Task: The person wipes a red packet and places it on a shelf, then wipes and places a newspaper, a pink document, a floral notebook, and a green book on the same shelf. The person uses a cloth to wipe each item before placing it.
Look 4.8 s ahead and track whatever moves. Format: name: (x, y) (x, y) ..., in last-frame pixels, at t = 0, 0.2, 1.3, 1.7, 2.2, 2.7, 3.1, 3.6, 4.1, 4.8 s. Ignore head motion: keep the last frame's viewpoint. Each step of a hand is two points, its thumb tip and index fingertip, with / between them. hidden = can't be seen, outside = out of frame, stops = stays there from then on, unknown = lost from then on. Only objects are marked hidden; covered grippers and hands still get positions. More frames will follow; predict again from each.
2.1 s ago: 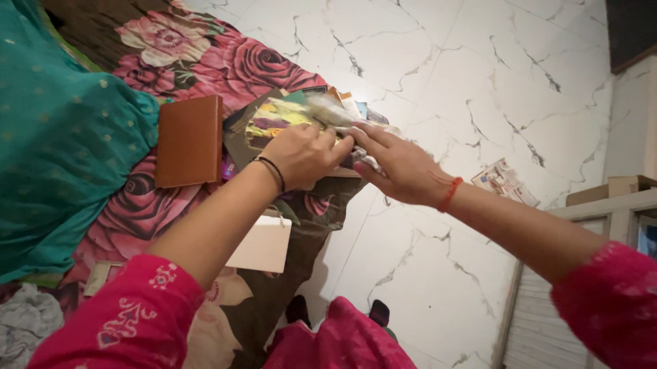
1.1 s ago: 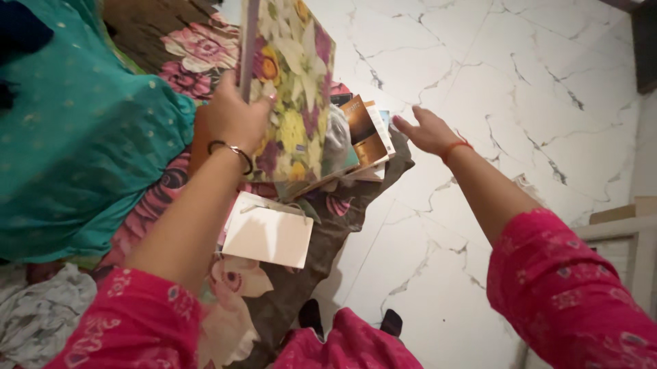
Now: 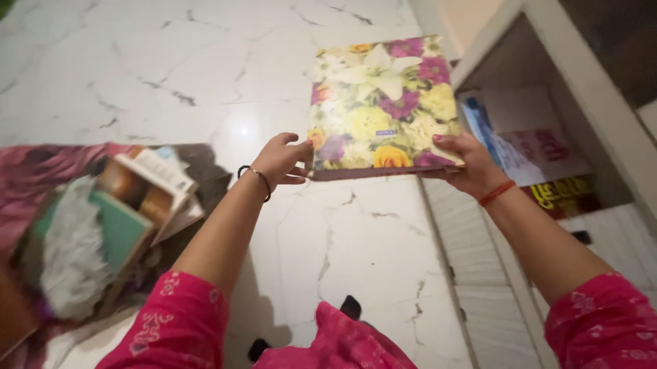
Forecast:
floral notebook: (383, 108) (450, 105) (531, 129) (535, 125) (545, 99) (517, 102) (522, 106) (525, 100) (527, 99) (531, 100)
left hand: (311, 143)/(296, 139) (350, 138)/(333, 135) (453, 120)/(437, 117) (460, 116)/(450, 108) (479, 106)/(475, 94) (469, 127)/(473, 109) (460, 118)/(470, 113) (455, 120)/(469, 118) (453, 122)/(475, 112) (451, 123)/(476, 113)
right hand: (439, 139)/(426, 126) (493, 143)/(482, 134) (554, 164)/(546, 164) (551, 158)/(545, 155) (561, 126)/(555, 125) (505, 140)/(520, 125) (516, 154)/(507, 132) (518, 138)/(512, 121) (501, 132)/(524, 129) (516, 132)/(530, 129)

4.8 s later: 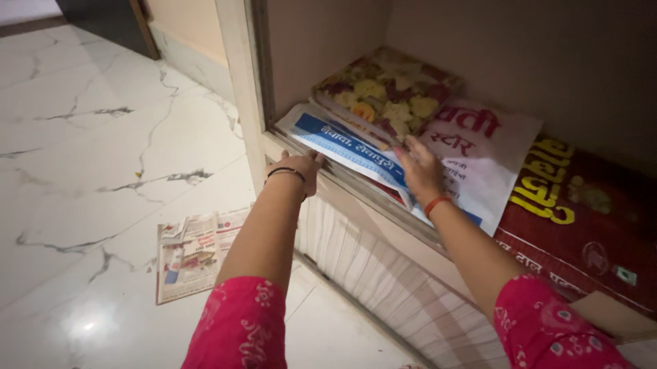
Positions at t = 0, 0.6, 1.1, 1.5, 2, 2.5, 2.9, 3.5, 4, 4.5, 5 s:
floral notebook: (386, 94) (399, 105) hidden hidden hidden hidden hidden hidden hidden hidden hidden
left hand: (297, 191)/(324, 154) (291, 202)/(316, 152) (142, 296)/(150, 250) outside unknown
right hand: (398, 151)/(410, 137) (416, 134)/(410, 136) (276, 173)/(278, 167) outside/(3, 347) unknown

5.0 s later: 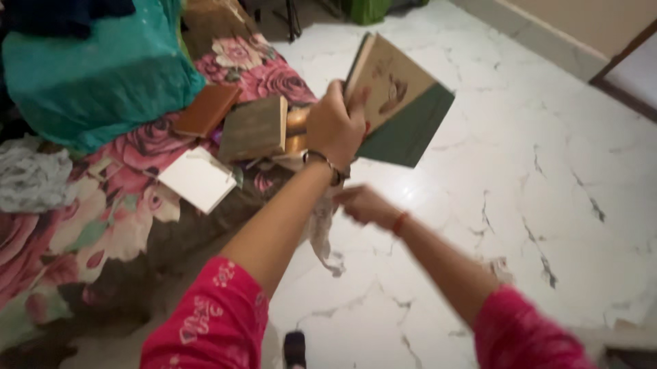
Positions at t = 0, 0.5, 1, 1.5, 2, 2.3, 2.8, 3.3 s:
white dusting cloth: (323, 228) (323, 228) (359, 217) (411, 133) (408, 127) (455, 177) (422, 111) (465, 150)
green and cream book: (395, 103) (391, 88) (382, 74) (361, 137) (434, 132) (420, 125) (456, 125) (444, 123)
left hand: (365, 87)/(347, 92) (341, 66)/(328, 89) (324, 49)/(316, 69) (348, 121)/(335, 121) (393, 107)/(380, 116) (397, 100)/(385, 102) (407, 103)/(405, 98) (415, 98)/(411, 105)
right hand: (345, 210)/(330, 204) (372, 207)/(383, 164) (385, 164)/(382, 176) (487, 76)/(471, 75) (410, 156)/(411, 115) (466, 167)/(466, 155) (429, 120)/(437, 92) (492, 149)/(525, 132)

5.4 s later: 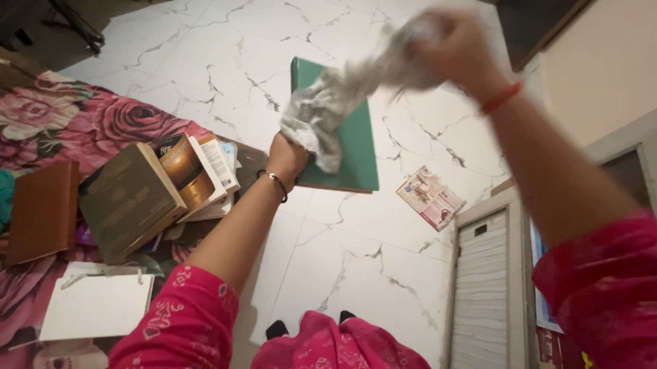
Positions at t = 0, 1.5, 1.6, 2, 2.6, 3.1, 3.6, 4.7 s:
white dusting cloth: (344, 92) (348, 119) (356, 134) (364, 131) (352, 153) (388, 128) (358, 150) (359, 144)
green and cream book: (339, 133) (378, 135) (378, 138) (377, 158) (332, 150) (347, 145) (337, 111) (331, 123)
left hand: (309, 135)/(312, 133) (345, 156)/(347, 139) (357, 153)/(354, 128) (362, 153)/(360, 140) (337, 167)/(323, 144) (320, 136)/(333, 158) (317, 124)/(314, 130) (310, 123)/(253, 73)
right hand: (408, 30)/(408, 4) (349, 127)/(329, 110) (352, 144)/(332, 126) (357, 129)/(353, 110) (365, 151)/(345, 137) (384, 144)/(374, 135) (365, 152)/(351, 123) (365, 141)/(363, 134)

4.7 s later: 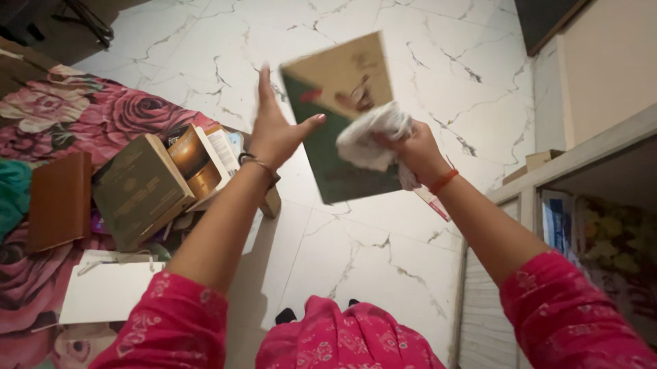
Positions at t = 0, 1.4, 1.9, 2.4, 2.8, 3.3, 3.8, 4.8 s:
white dusting cloth: (372, 138) (371, 140) (405, 84) (395, 82) (380, 103) (423, 59) (368, 115) (390, 82)
green and cream book: (344, 115) (353, 76) (363, 118) (389, 155) (384, 158) (425, 160) (416, 147) (422, 115)
left hand: (323, 114)/(267, 58) (351, 111)/(336, 88) (359, 141)/(351, 113) (371, 171)/(365, 149) (366, 169)/(363, 142) (404, 124)/(396, 143) (391, 134)/(389, 129) (392, 110)/(390, 125)
right hand: (379, 135)/(376, 128) (376, 150)/(388, 118) (441, 54)/(425, 48) (409, 71)/(410, 71) (410, 87)/(419, 91) (418, 83)/(422, 61) (408, 132)/(394, 116) (394, 157)/(397, 122)

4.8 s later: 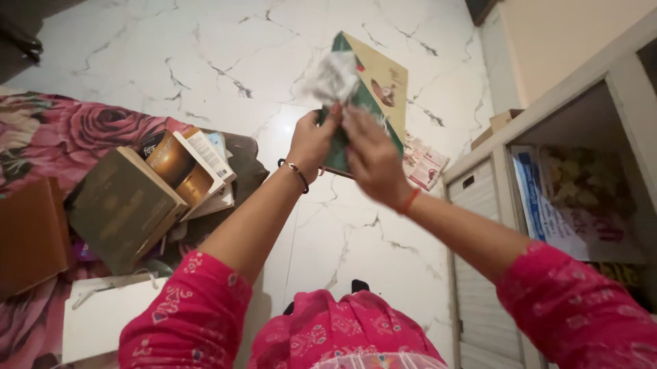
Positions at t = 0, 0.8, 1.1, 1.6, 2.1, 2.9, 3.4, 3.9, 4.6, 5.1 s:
white dusting cloth: (331, 79) (512, 143) (491, 169) (510, 162) (580, 104) (378, 168) (299, 172) (137, 270) (137, 270) hidden
green and cream book: (368, 103) (449, 128) (469, 156) (437, 142) (440, 138) (344, 167) (220, 243) (249, 223) (441, 131) (535, 174)
left hand: (339, 105)/(342, 119) (423, 147)/(420, 124) (465, 156)/(460, 139) (422, 151)/(418, 133) (430, 143)/(421, 125) (325, 189)/(323, 168) (215, 243)/(192, 233) (236, 228)/(222, 224) (410, 123)/(412, 138) (497, 143)/(481, 145)
right hand: (352, 148)/(346, 115) (537, 122)/(537, 94) (487, 122)/(485, 107) (555, 111)/(543, 117) outside/(589, 71) (379, 142)/(389, 118) (277, 151)/(286, 141) (190, 166)/(201, 153) (481, 136)/(451, 141) (555, 182)/(549, 181)

